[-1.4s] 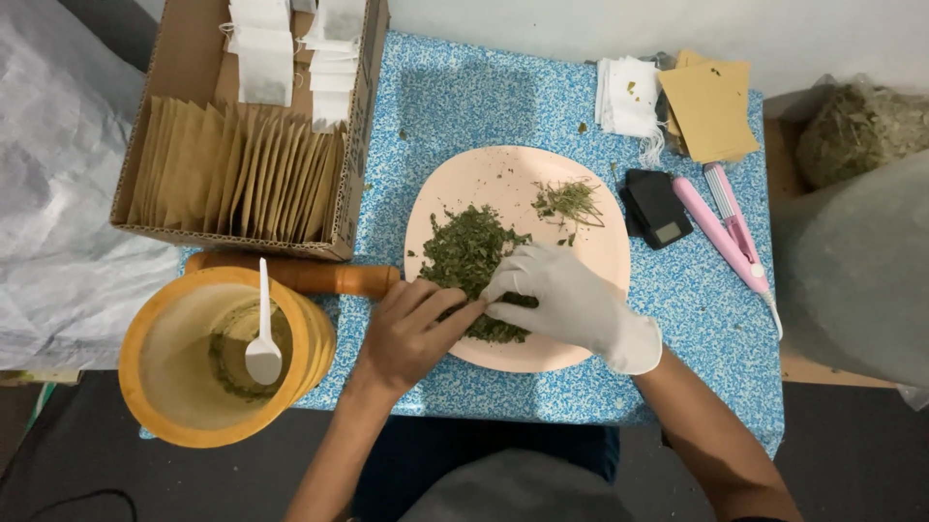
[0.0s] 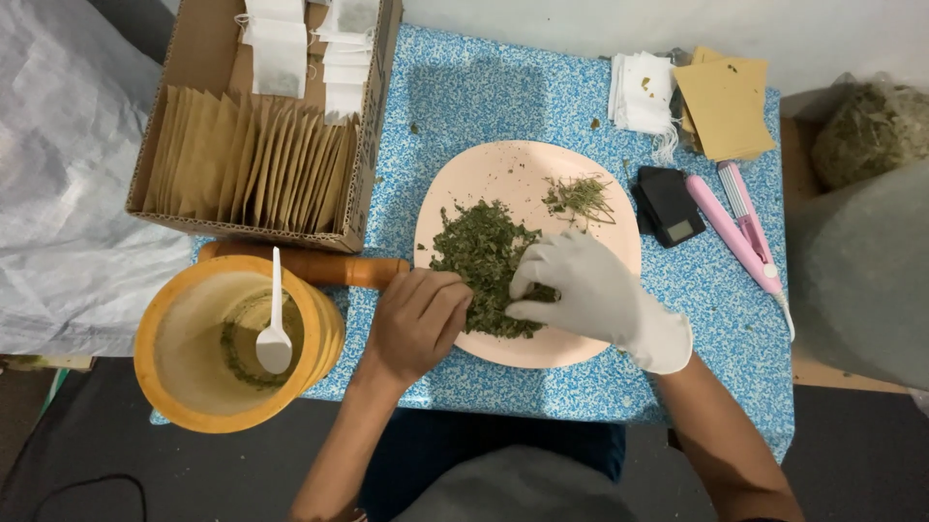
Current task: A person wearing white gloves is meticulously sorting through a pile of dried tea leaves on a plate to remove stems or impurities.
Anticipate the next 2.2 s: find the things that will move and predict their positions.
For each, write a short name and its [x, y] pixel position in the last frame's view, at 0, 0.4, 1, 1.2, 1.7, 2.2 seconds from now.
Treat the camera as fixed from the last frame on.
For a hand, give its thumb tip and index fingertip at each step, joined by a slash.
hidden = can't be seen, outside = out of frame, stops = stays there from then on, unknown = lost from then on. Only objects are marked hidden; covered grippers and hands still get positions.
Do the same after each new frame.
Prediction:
left hand: [475, 297]/[474, 295] [473, 296]/[476, 295] [476, 296]/[476, 299] [481, 300]/[480, 302] [490, 309]/[493, 309] [490, 311]/[491, 310]

